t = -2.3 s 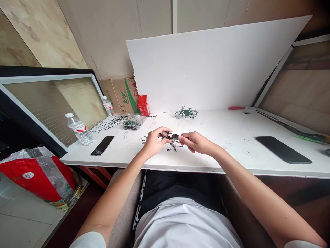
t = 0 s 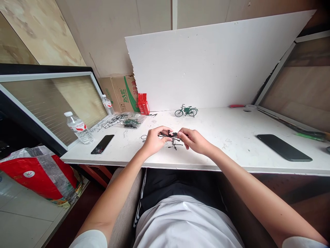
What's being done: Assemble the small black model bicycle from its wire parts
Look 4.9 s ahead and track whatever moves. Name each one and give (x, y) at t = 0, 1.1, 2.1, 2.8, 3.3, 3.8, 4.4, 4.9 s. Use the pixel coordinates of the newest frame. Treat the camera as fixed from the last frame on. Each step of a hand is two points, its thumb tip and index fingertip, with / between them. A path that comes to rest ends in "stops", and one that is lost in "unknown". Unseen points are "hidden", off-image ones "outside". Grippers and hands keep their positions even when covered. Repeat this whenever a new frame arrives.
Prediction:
right hand: (178, 134)/(180, 140) (177, 138)/(181, 141) (177, 137)/(180, 139) (177, 136)/(180, 145) (177, 136)/(180, 143) (176, 136)/(182, 143) (175, 139)/(181, 144) (179, 133)/(188, 137)

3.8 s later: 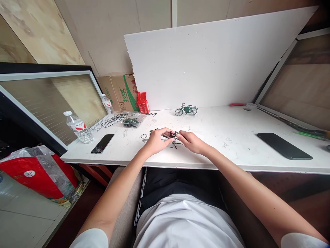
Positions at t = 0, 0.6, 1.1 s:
right hand: (176, 135)/(182, 142) (175, 138)/(181, 143) (179, 132)/(188, 136)

